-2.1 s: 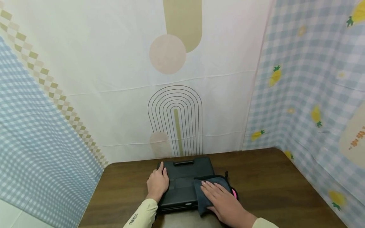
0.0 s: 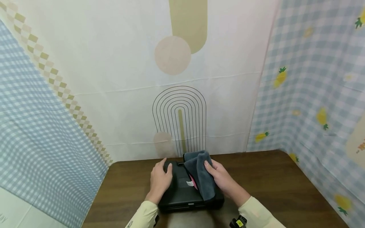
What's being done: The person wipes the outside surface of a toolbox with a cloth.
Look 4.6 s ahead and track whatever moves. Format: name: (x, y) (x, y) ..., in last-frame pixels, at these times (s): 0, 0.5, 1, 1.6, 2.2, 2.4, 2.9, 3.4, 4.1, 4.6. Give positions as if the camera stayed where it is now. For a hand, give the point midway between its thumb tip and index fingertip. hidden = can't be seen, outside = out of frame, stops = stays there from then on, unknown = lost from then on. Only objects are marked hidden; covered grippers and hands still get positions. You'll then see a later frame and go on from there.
gray and pink cleaning cloth: (200, 174) (200, 177) (192, 184) (192, 182) (150, 184) (139, 181) (129, 180) (132, 179) (153, 164) (168, 163)
left hand: (170, 161) (180, 169) (192, 178) (188, 171) (146, 177) (136, 174) (130, 172) (135, 172) (157, 158) (178, 160)
right hand: (202, 163) (202, 164) (194, 167) (196, 161) (224, 156) (225, 159) (210, 161) (209, 158) stops

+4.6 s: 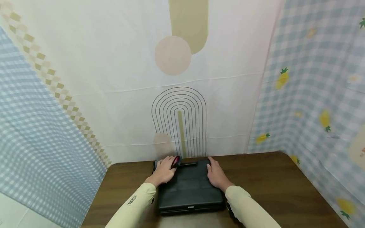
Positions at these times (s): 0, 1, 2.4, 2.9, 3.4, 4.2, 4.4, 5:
gray and pink cleaning cloth: (168, 165) (178, 167) (162, 172) (161, 174) (161, 187) (160, 201) (160, 202) (180, 200)
left hand: (178, 162) (189, 161) (165, 163) (163, 165) (162, 178) (168, 201) (171, 205) (196, 206)

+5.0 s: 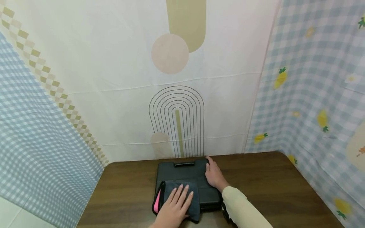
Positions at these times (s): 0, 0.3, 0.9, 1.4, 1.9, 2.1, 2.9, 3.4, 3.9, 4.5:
gray and pink cleaning cloth: (177, 200) (191, 199) (186, 200) (160, 203) (160, 202) (161, 199) (168, 173) (169, 171) (173, 171) (183, 171)
left hand: (193, 206) (205, 204) (199, 206) (171, 207) (169, 199) (171, 196) (179, 167) (180, 164) (184, 162) (194, 164)

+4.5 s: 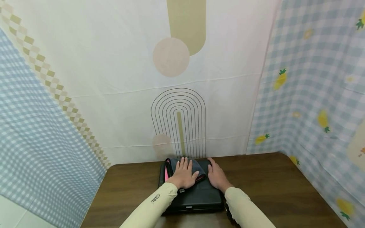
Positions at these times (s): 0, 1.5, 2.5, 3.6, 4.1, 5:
gray and pink cleaning cloth: (184, 172) (188, 198) (186, 202) (169, 204) (168, 199) (166, 172)
left hand: (196, 166) (205, 198) (201, 204) (173, 200) (165, 189) (163, 164)

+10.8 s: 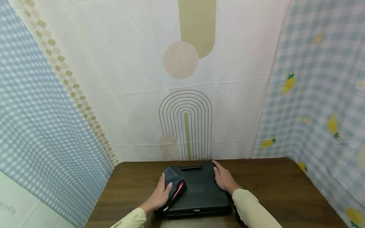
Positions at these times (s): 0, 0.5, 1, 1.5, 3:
gray and pink cleaning cloth: (172, 186) (173, 172) (174, 171) (177, 171) hidden
left hand: (170, 177) (172, 163) (176, 162) (187, 163) unknown

